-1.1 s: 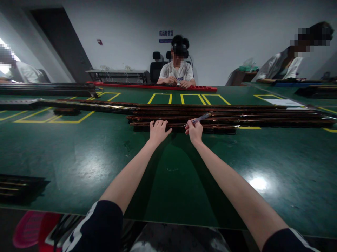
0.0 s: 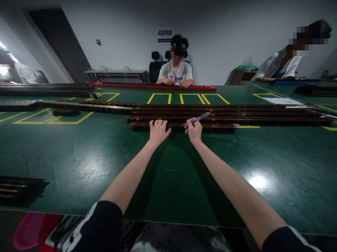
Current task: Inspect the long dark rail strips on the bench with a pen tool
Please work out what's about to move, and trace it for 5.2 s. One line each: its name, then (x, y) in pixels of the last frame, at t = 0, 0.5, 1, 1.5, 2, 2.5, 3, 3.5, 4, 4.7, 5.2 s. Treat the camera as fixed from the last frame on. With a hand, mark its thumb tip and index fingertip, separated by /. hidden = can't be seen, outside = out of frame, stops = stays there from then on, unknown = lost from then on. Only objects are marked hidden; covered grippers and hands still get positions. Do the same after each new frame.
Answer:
long dark rail strip: (182, 127) (179, 127) (176, 127) (174, 127) (174, 127) (172, 127) (173, 128) (173, 127) (172, 128) (171, 127) (168, 128)
left hand: (170, 128)/(168, 122) (167, 127)/(167, 122) (164, 128)/(167, 121) (162, 127)/(167, 122) (162, 128)/(167, 122) (161, 128)/(166, 122) (165, 127)/(167, 121) (170, 128)/(168, 122) (170, 128)/(168, 122) (168, 127)/(167, 122) (165, 127)/(167, 122)

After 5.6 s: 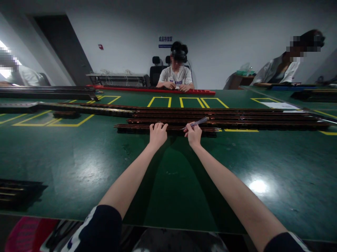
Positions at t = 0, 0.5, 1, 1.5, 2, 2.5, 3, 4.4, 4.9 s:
long dark rail strip: (166, 131) (166, 131) (163, 130) (163, 130) (163, 130) (163, 130) (163, 130) (158, 130) (156, 130)

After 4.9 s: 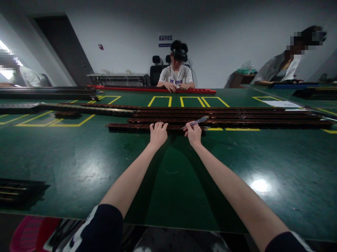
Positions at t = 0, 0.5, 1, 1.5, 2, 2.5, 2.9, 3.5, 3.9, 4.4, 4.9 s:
long dark rail strip: (156, 130) (156, 129) (155, 129) (155, 129) (155, 129) (155, 129) (155, 129) (153, 129) (151, 129) (149, 129) (148, 129)
left hand: (164, 130)/(168, 124) (164, 130)/(168, 125) (162, 130)/(167, 124) (163, 130)/(167, 124) (169, 130)/(170, 124) (171, 130)/(169, 125) (172, 131)/(169, 125) (171, 130)/(168, 126) (168, 130)/(167, 125) (165, 130)/(168, 124) (164, 130)/(169, 125)

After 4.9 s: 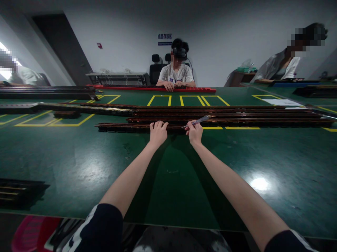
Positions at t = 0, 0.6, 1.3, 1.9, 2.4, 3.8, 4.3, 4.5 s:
long dark rail strip: (147, 128) (147, 128) (147, 129) (147, 128) (144, 128) (144, 128) (142, 128) (140, 128)

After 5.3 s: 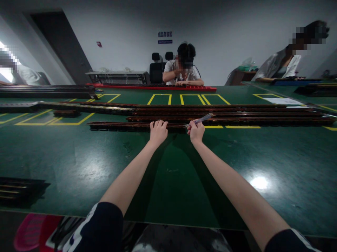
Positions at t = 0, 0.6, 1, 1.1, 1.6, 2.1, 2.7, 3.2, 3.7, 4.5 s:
long dark rail strip: (140, 127) (139, 127) (140, 127) (140, 127) (145, 127) (152, 127) (155, 127) (160, 128) (171, 129) (180, 130)
translucent purple pen tool: (200, 120) (205, 120) (199, 124) (196, 125) (185, 128) (187, 129) (184, 128) stops
right hand: (191, 121)/(191, 123) (197, 121)/(195, 123) (192, 120)/(191, 122) (189, 121)/(188, 122) (182, 130)/(181, 127) (186, 131)/(184, 127) (183, 131)/(182, 127) (180, 131)/(180, 128) (185, 132)/(182, 127) (185, 132)/(182, 127)

